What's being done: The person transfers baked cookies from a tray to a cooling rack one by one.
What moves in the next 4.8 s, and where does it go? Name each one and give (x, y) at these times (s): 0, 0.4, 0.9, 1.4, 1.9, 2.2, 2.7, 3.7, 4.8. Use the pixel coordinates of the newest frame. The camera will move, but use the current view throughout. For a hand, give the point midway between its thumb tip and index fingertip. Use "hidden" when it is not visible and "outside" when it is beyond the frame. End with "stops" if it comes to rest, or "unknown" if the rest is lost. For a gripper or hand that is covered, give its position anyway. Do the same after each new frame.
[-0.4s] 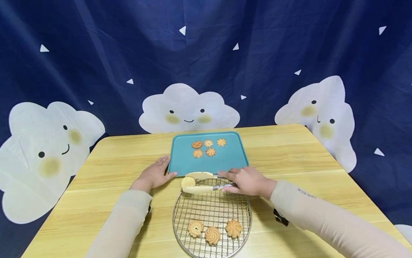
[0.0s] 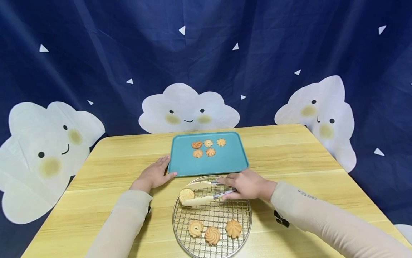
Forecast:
cream-tipped metal tongs: (210, 191) (210, 199) (211, 200) (211, 188) (215, 176) (218, 168) (223, 161) (224, 158) (226, 156)
round pale patterned biscuit: (187, 195) (187, 205) (187, 207) stops
right hand: (219, 190) (218, 196) (218, 197) (219, 186) (221, 175) (224, 169) (229, 163) (230, 161) (233, 159)

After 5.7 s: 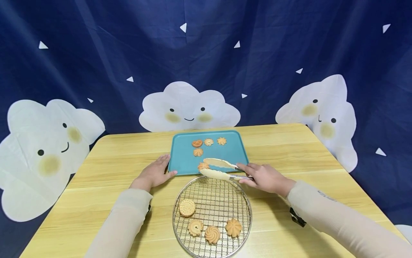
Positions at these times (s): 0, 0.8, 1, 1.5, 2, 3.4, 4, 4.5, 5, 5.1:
cream-tipped metal tongs: (229, 171) (230, 191) (231, 196) (234, 201) (232, 196) (218, 166) (215, 161) (212, 159) stops
browned flower-shaped cookie: (203, 167) (204, 194) (205, 202) (208, 210) stops
right hand: (238, 173) (240, 190) (240, 194) (242, 198) (241, 194) (223, 166) (219, 161) (216, 160) stops

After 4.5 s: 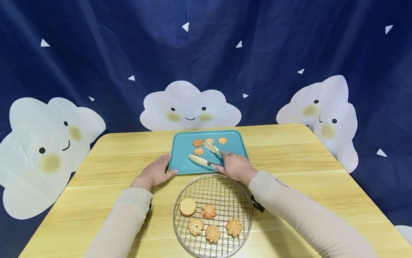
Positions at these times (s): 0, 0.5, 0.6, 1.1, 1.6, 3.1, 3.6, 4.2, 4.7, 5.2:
cream-tipped metal tongs: (212, 158) (213, 156) (213, 156) (213, 156) (214, 153) (233, 176) (241, 185) (250, 192) (253, 195) (255, 196)
golden flower-shaped cookie: (199, 151) (199, 151) (199, 151) (200, 150) (199, 146) (206, 175) (214, 187) (224, 199) (227, 202) (229, 205)
right hand: (217, 159) (217, 159) (217, 159) (218, 158) (219, 157) (240, 178) (252, 185) (260, 190) (263, 192) (264, 192)

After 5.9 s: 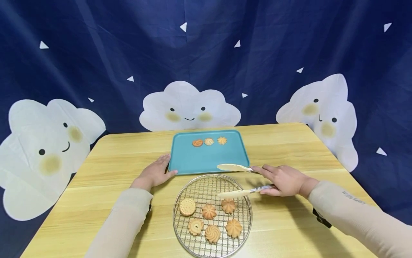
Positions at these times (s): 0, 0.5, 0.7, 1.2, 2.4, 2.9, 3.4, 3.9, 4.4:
cream-tipped metal tongs: (248, 181) (239, 169) (237, 165) (235, 156) (233, 147) (233, 147) (234, 147) (235, 142) (231, 149)
light golden star-shaped cookie: (222, 140) (222, 140) (222, 140) (222, 140) (222, 140) (224, 140) (224, 139) (223, 133) (212, 140)
right hand: (256, 181) (247, 171) (245, 167) (242, 158) (239, 151) (239, 151) (240, 151) (241, 148) (239, 154)

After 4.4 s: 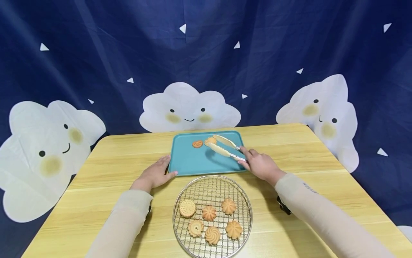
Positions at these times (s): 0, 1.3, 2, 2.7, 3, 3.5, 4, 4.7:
cream-tipped metal tongs: (230, 150) (225, 179) (226, 186) (226, 178) (223, 172) (220, 160) (221, 152) (222, 149)
light golden star-shaped cookie: (211, 141) (200, 183) (200, 193) stops
right hand: (239, 154) (233, 180) (233, 186) (232, 178) (229, 172) (227, 162) (228, 154) (227, 152)

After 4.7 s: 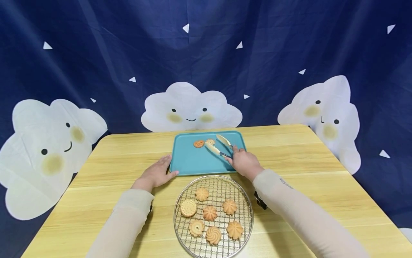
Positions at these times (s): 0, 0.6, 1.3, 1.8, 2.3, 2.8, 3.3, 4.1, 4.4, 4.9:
cream-tipped metal tongs: (224, 149) (223, 150) (225, 149) (227, 146) (227, 151) (232, 161) (236, 167) (238, 180) (241, 181) (243, 182)
pale ring-shaped swirl cookie: (210, 142) (210, 142) (213, 140) (211, 136) (207, 143) (210, 155) (211, 163) (212, 180) (214, 182) (216, 186)
right hand: (229, 152) (227, 152) (229, 151) (233, 149) (235, 154) (240, 164) (244, 169) (247, 180) (249, 182) (251, 182)

